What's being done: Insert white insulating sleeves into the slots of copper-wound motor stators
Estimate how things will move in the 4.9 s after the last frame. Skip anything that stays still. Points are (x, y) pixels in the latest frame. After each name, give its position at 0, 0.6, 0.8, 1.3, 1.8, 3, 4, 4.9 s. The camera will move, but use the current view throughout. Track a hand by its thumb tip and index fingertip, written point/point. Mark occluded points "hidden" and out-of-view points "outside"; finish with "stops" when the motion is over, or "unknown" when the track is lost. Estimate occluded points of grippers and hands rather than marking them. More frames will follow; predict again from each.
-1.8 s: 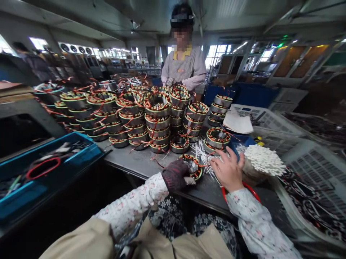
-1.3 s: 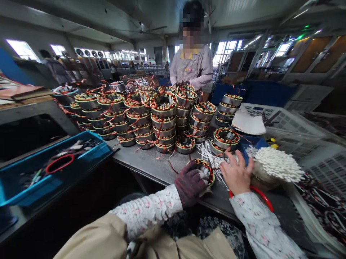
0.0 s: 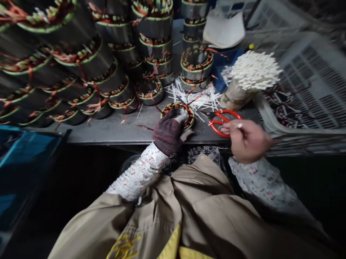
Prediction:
white insulating sleeve: (238, 127) (191, 129) (192, 127) (192, 128) (187, 128) (221, 115) hidden hidden
white insulating sleeve: hidden hidden hidden hidden hidden hidden (212, 124) (190, 130)
left hand: (191, 131)/(186, 117) (190, 129)/(182, 107) (187, 124)/(187, 118) (188, 125)/(190, 121) (188, 127)/(191, 123) (177, 131)/(183, 127) (190, 133)/(185, 125) (187, 126)/(190, 122)
right hand: (230, 127)/(227, 126) (200, 135)/(196, 138) (194, 126)/(192, 130) (193, 126)/(194, 133) (189, 128)/(195, 136) (184, 133)/(187, 132) (216, 146)/(212, 146) (193, 130)/(192, 136)

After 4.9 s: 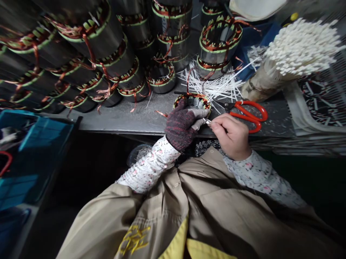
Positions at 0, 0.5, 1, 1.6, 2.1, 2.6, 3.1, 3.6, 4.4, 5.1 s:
copper-wound motor stator: (192, 109) (191, 111) (196, 110) (198, 112) (201, 111) (196, 112) (197, 110) (197, 111) (195, 109) (193, 109)
white insulating sleeve: (208, 122) (207, 122) (249, 72) (240, 79) (242, 74) (212, 68) (214, 64) (214, 65) (211, 63) (209, 63)
white insulating sleeve: hidden hidden hidden hidden hidden (283, 87) (217, 136) (217, 137) (210, 124) (218, 125)
left hand: (204, 118)/(208, 113) (205, 119)/(207, 114) (211, 123)/(204, 121) (189, 123)/(194, 118) (197, 129)/(196, 122) (210, 127)/(203, 123) (206, 128)/(207, 109) (205, 128)/(207, 107) (205, 119)/(207, 117) (206, 124)/(202, 121)
right hand: (212, 122)/(209, 129) (211, 123)/(215, 135) (227, 96)/(227, 111) (205, 125)/(200, 122) (277, 85)/(279, 88) (277, 96)/(277, 94) (233, 152)/(229, 157) (236, 145)/(230, 151) (214, 123)/(212, 131) (235, 130)/(227, 144)

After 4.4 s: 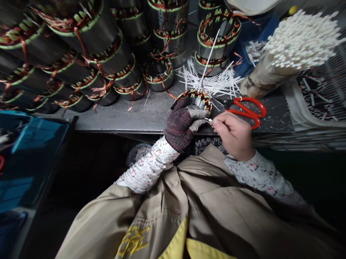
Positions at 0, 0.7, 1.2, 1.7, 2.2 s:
copper-wound motor stator: (194, 106) (192, 107) (195, 108) (195, 113) (194, 114)
red-handled scissors: (243, 111) (243, 111) (243, 111) (240, 117) (236, 126)
white insulating sleeve: (210, 58) (208, 58) (218, 60) (218, 65) hidden
white insulating sleeve: (209, 121) (218, 121) (215, 102) (219, 108) hidden
left hand: (204, 116)/(206, 114) (206, 121)/(201, 118) (206, 124)/(200, 123) (203, 133)/(195, 121) (200, 136)/(192, 125)
right hand: (214, 120)/(211, 128) (235, 126)/(227, 141) (213, 103)/(213, 112) (238, 117)/(235, 100) (227, 118)/(225, 109)

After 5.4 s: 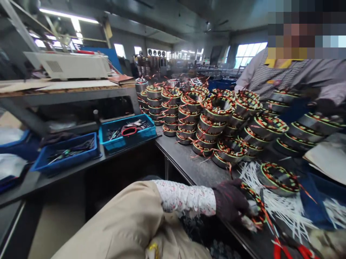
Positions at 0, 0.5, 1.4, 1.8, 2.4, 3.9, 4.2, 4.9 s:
copper-wound motor stator: (251, 205) (245, 202) (250, 198) (253, 200) (251, 199) (259, 209) stops
white insulating sleeve: hidden hidden (270, 241) (261, 226) (257, 221) hidden (327, 248) hidden
left hand: (248, 229)/(250, 216) (237, 233)/(233, 210) (254, 220)/(258, 204) (257, 219)/(260, 193) (261, 219)/(262, 216) (242, 210)/(249, 215) unknown

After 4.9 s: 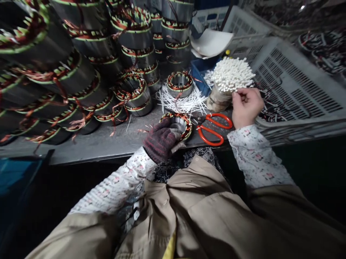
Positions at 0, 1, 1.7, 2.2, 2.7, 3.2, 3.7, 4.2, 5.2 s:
white insulating sleeve: (236, 91) (197, 143) (187, 137) (186, 136) (191, 135) (184, 113) hidden hidden (175, 87)
white insulating sleeve: hidden hidden hidden hidden hidden hidden hidden (255, 85) (192, 137)
left hand: (184, 141)/(182, 136) (186, 138)/(182, 118) (184, 135)/(187, 130) (185, 136)/(188, 132) (185, 137)/(182, 134) (190, 138)/(190, 132) (176, 133)/(177, 132) (183, 141)/(182, 137) (185, 135)/(181, 116)
right hand: (233, 93)/(234, 94) (213, 155)/(209, 159) (188, 135)/(189, 141) (188, 135)/(190, 141) (202, 142)/(198, 151) (186, 113)/(188, 120) (195, 134)/(190, 134) (254, 80)/(255, 87) (202, 135)/(199, 146)

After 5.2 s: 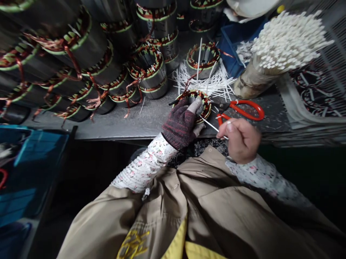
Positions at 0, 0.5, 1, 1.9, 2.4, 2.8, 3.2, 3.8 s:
white insulating sleeve: (199, 61) (198, 61) (198, 63) (200, 61) (198, 61) (200, 60) (209, 64) (208, 64)
white insulating sleeve: (212, 126) (213, 130) (210, 127) (210, 121) (205, 121) (214, 116) (218, 111) (222, 105)
left hand: (202, 123)/(201, 100) (202, 124)/(203, 100) (201, 121)/(197, 94) (204, 120)/(205, 115) (203, 121)/(206, 116) (202, 120)/(202, 116) (205, 126)/(200, 123) (203, 133)/(196, 120)
right hand: (225, 125)/(219, 137) (229, 130)/(226, 143) (220, 121)/(211, 130) (213, 118)/(207, 122) (205, 121)/(209, 127) (221, 120)/(213, 129) (224, 102)/(227, 116) (241, 121)/(231, 105)

